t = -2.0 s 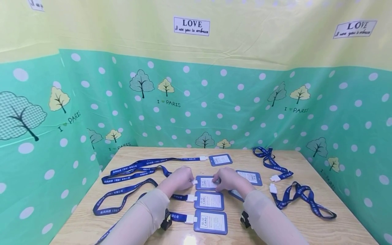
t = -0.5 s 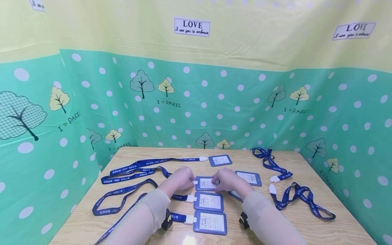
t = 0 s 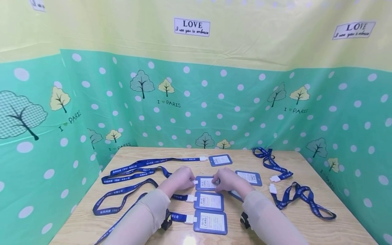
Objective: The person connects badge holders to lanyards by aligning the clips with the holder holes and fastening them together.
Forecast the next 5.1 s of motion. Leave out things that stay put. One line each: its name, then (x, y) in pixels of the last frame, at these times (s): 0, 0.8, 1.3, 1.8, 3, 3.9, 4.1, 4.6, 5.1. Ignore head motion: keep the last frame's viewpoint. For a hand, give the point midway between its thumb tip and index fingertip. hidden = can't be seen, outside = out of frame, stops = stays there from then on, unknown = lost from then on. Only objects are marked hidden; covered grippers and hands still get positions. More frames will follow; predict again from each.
left hand: (193, 186) (194, 181) (196, 170) (197, 159) (202, 148) (202, 160) (202, 162) (203, 167) (199, 169)
right hand: (211, 189) (211, 185) (212, 172) (215, 158) (224, 142) (228, 149) (229, 153) (228, 156) (226, 157)

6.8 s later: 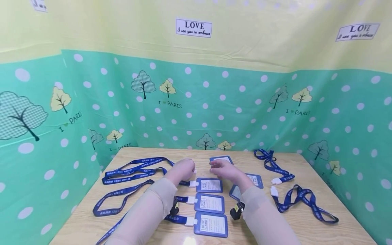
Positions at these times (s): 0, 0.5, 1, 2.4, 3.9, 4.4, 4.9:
blue badge holder: (220, 160) (220, 160) (220, 160) (221, 161) (221, 164) (219, 168) (219, 169)
right hand: (207, 168) (208, 167) (208, 167) (226, 151) (224, 171) stops

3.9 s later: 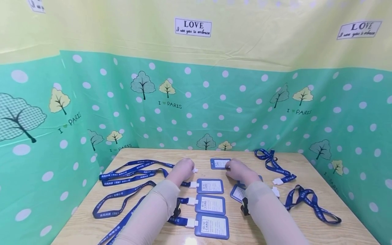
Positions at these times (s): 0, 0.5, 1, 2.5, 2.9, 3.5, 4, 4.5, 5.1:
blue badge holder: (222, 164) (220, 168) (219, 169) stops

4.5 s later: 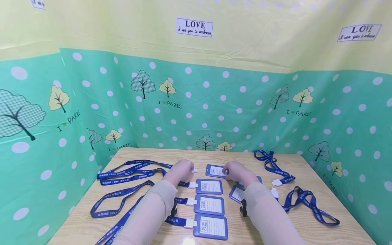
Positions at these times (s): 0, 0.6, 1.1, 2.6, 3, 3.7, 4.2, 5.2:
blue badge holder: (217, 171) (217, 171) (216, 171) (213, 171) (210, 172) stops
right hand: (222, 177) (222, 177) (221, 177) (217, 176) (214, 177) stops

